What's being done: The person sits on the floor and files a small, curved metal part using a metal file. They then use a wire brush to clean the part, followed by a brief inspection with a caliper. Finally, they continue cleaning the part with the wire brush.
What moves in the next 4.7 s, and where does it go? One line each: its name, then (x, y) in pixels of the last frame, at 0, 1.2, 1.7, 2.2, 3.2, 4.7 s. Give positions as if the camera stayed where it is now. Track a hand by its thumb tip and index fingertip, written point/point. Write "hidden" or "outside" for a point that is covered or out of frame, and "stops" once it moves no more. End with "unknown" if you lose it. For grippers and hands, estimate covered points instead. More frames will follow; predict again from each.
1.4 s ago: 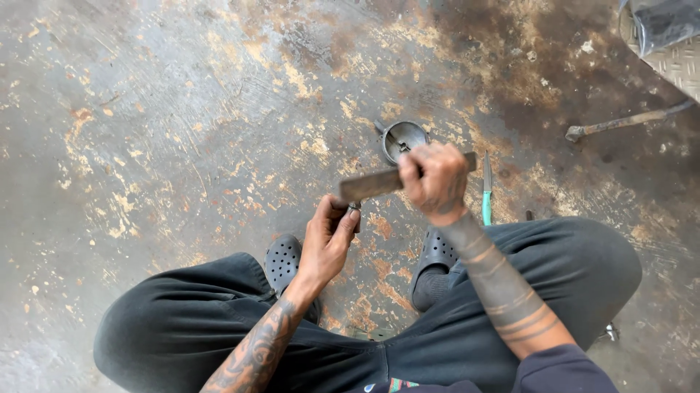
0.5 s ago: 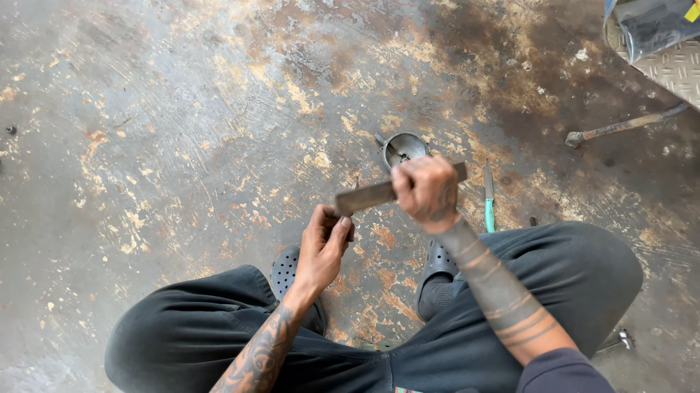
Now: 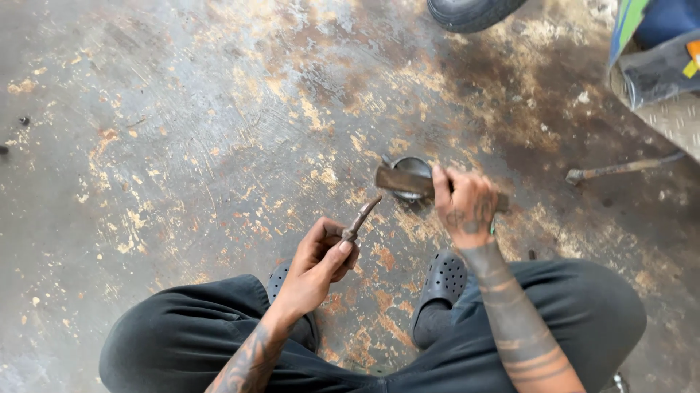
wooden-handled wire brush: (435, 189) (379, 203) (385, 195) (415, 179) (411, 196) (410, 199)
metal rod with curved end: (350, 234) (317, 244) (326, 236) (343, 228) (348, 225) (351, 225)
left hand: (346, 241)/(350, 240) (335, 262)/(318, 238) (338, 247)/(331, 226) (347, 239)/(339, 225) (351, 232)/(346, 218) (348, 227)/(340, 209)
right hand: (435, 166)/(441, 181) (381, 217)/(390, 191) (377, 209)/(392, 192) (401, 194)/(398, 189) (384, 222)/(384, 208) (391, 227)/(390, 213)

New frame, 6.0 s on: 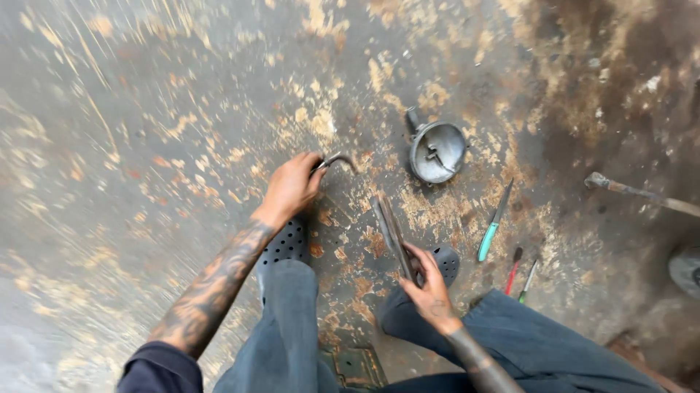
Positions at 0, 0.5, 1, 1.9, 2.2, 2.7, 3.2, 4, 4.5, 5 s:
wooden-handled wire brush: (396, 242) (369, 186) (358, 190) (347, 181) (355, 193) (337, 159) (349, 137) (335, 150) (348, 177) (352, 131)
left hand: (322, 170)/(318, 164) (334, 173)/(329, 169) (335, 173)/(331, 171) (335, 175)/(330, 174) (331, 175)/(325, 176) (328, 172)/(323, 175) (327, 175)/(322, 176) (329, 173)/(323, 174) (329, 171)/(324, 173) (323, 166)/(318, 165)
right hand: (400, 279)/(404, 240) (368, 212)/(374, 183) (357, 213)/(357, 188) (348, 206)/(348, 181) (358, 220)/(358, 195) (341, 190)/(340, 164) (347, 175)/(349, 149) (343, 183)/(338, 158) (351, 203)/(347, 179) (359, 160)/(358, 133)

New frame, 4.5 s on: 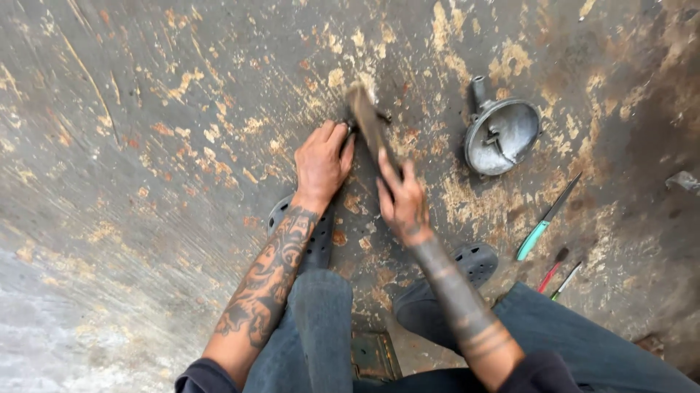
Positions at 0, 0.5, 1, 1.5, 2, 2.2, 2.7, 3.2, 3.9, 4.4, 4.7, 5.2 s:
wooden-handled wire brush: (377, 142) (397, 90) (538, 88) hidden hidden hidden hidden hidden hidden hidden hidden hidden
metal rod with curved end: (351, 127) (345, 120) (408, 56) hidden hidden hidden hidden hidden hidden hidden hidden hidden
left hand: (354, 132)/(346, 133) (347, 128)/(340, 122) (405, 76)/(391, 56) unknown
right hand: (377, 175)/(377, 146) (400, 133)/(407, 98) (487, 158)/(544, 110) unknown

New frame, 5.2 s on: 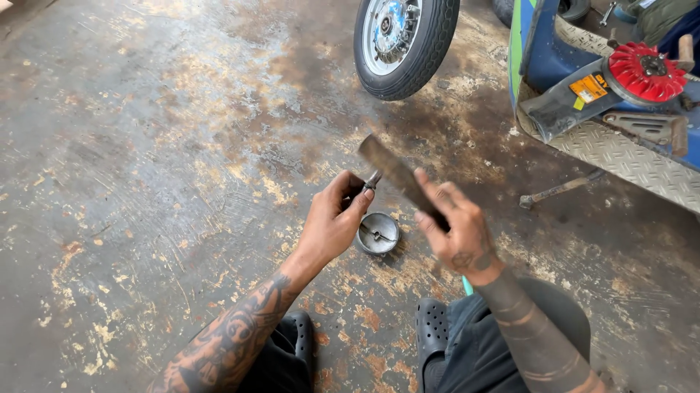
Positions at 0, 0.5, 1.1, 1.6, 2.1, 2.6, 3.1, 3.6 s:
wooden-handled wire brush: (407, 183) (417, 181) (417, 179) (415, 176) (399, 186) (430, 167) (425, 173) (453, 161)
metal rod with curved end: (367, 187) (373, 185) (376, 184) (372, 183) (370, 183) (371, 177) (397, 205) (416, 201)
left hand: (368, 193)/(367, 192) (373, 193)/(372, 190) (375, 192)/(373, 190) (373, 189)/(370, 187) (372, 188)/(369, 188) (368, 194)/(370, 185) (393, 233)/(395, 201) unknown
right hand: (416, 212)/(414, 172) (422, 212)/(420, 171) (420, 208)/(421, 169) (417, 207)/(419, 165) (411, 206)/(414, 166) (427, 179)/(430, 153) (407, 177)/(414, 172) (433, 171)/(434, 156)

